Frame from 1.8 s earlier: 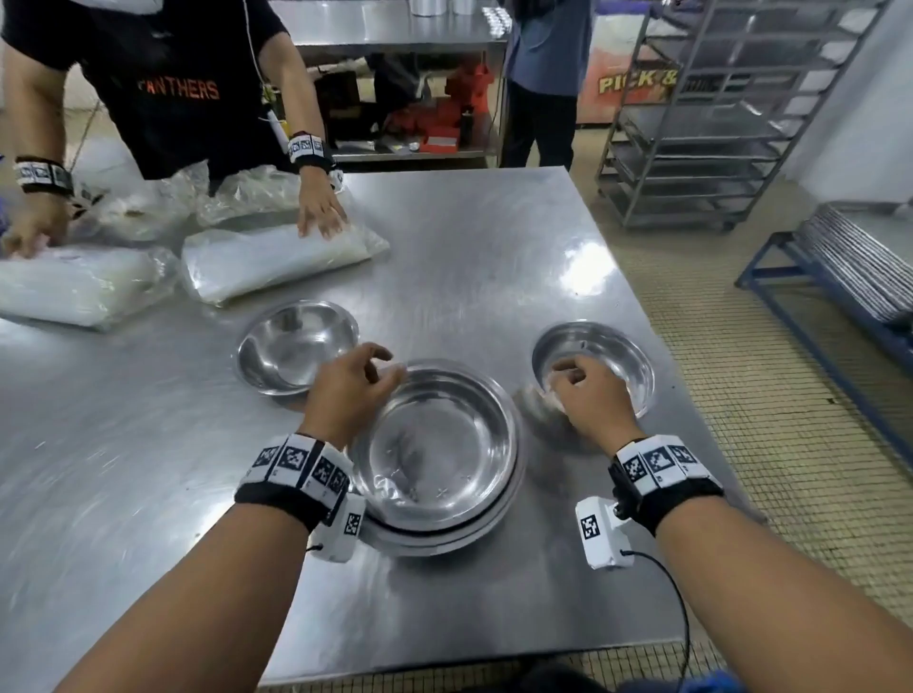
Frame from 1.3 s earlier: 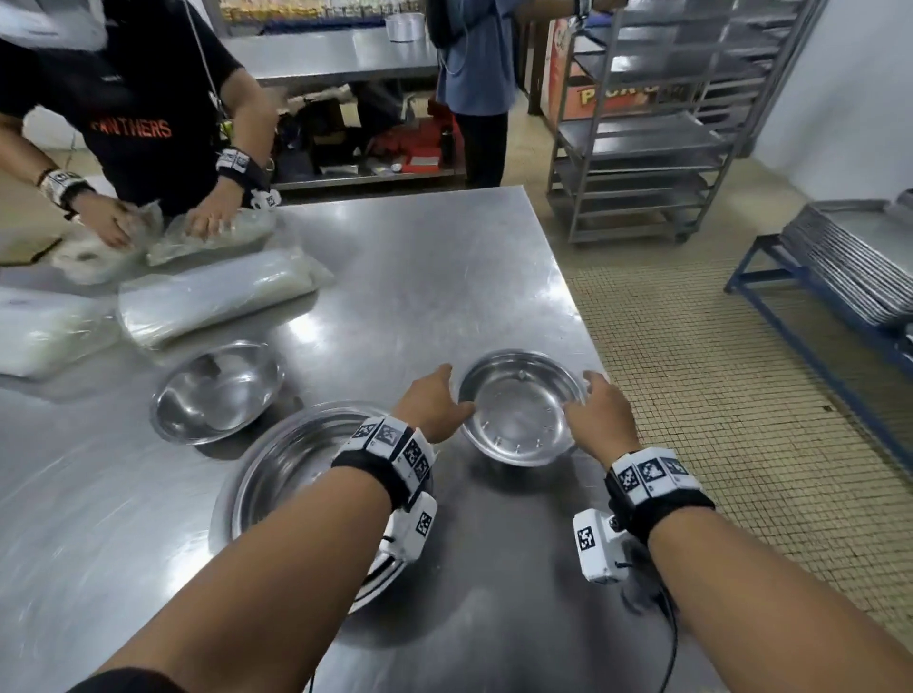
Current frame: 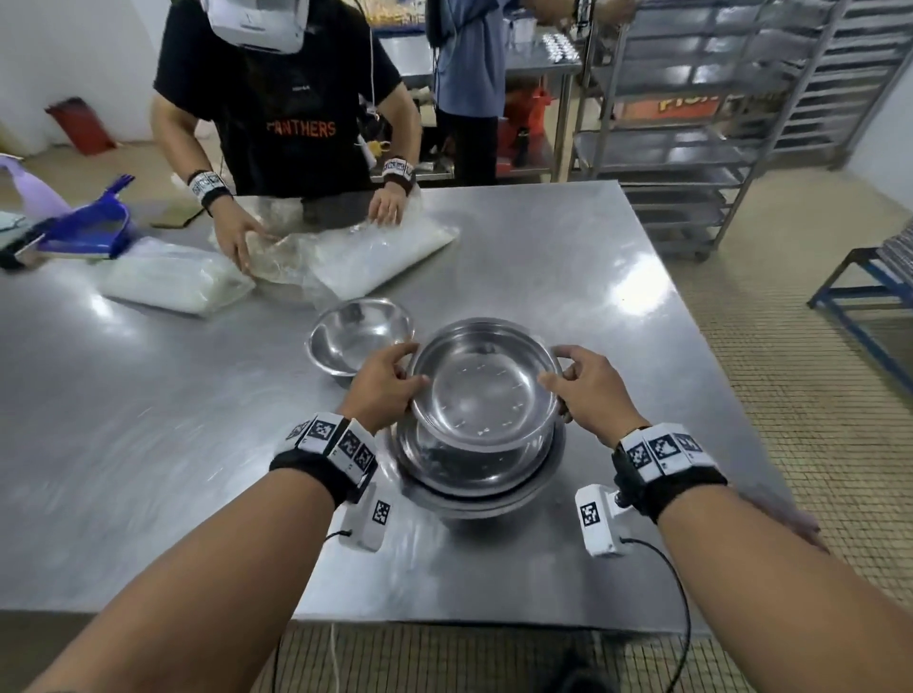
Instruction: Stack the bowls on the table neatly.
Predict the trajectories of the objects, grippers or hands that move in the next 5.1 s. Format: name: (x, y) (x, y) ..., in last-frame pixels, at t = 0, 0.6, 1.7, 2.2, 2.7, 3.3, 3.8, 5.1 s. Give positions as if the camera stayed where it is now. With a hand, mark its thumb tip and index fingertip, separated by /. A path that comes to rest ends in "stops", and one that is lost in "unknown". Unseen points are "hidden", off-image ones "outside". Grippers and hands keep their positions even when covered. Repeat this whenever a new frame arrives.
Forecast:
shallow steel bowl: (484, 384) (464, 430) (490, 408) (490, 418) (490, 418) (490, 418) (490, 418) (491, 426)
small deep steel bowl: (359, 336) (359, 336) (359, 336) (359, 336) (355, 335) (400, 302) (489, 375) (491, 416)
stack of large steel bowls: (476, 460) (476, 460) (476, 460) (476, 460) (476, 460) (476, 460) (476, 460) (491, 435)
left hand: (428, 379)/(418, 347) (405, 416)/(403, 385) (429, 392)/(414, 373) (331, 366)/(303, 363) (321, 364)/(317, 339) (358, 320)/(351, 287) (438, 381)/(437, 355) (436, 414)/(416, 398)
right hand: (542, 371)/(547, 351) (527, 419)/(530, 401) (546, 360)/(556, 360) (428, 314)/(439, 308) (399, 333)/(402, 323) (447, 310)/(450, 288) (541, 388)/(544, 365) (540, 400)/(550, 409)

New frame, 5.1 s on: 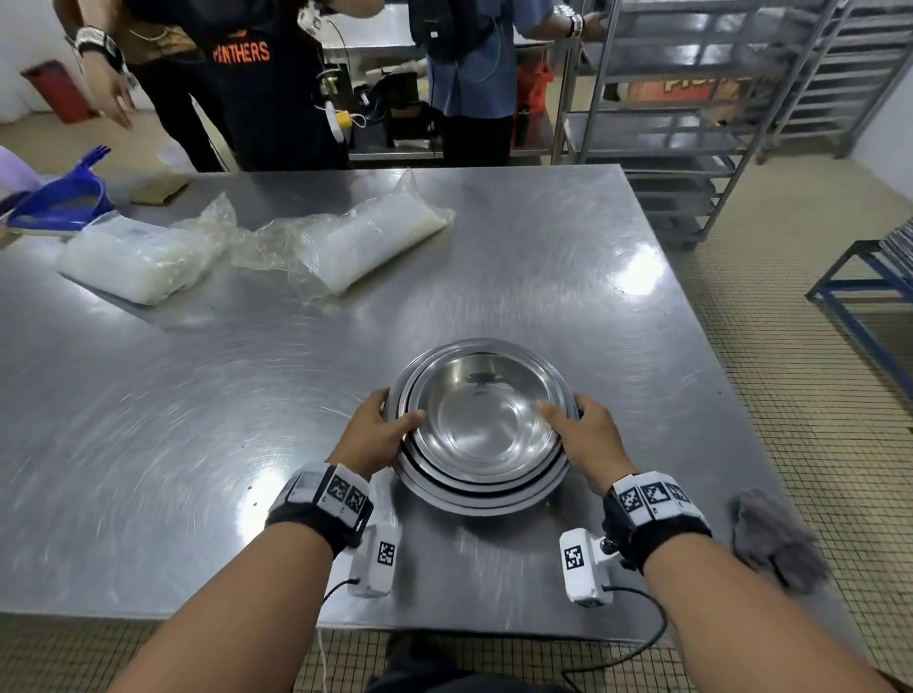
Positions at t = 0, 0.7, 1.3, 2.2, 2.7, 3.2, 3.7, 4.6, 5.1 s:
shallow steel bowl: (482, 426) (516, 508) (561, 563) outside outside outside outside (539, 613) (542, 579)
small deep steel bowl: (482, 416) (515, 496) (562, 550) outside outside outside outside (540, 606) (543, 572)
stack of large steel bowls: (482, 436) (514, 518) (557, 572) outside outside outside outside (538, 616) (541, 583)
left hand: (425, 412)/(405, 394) (444, 492)/(418, 472) (484, 514)/(458, 488) outside outside outside outside (498, 585)/(488, 576) (502, 553)/(495, 547)
right hand: (534, 401)/(545, 408) (580, 474)/(593, 462) (655, 529)/(662, 530) outside outside outside outside (584, 604)/(588, 599) (584, 567)/(589, 562)

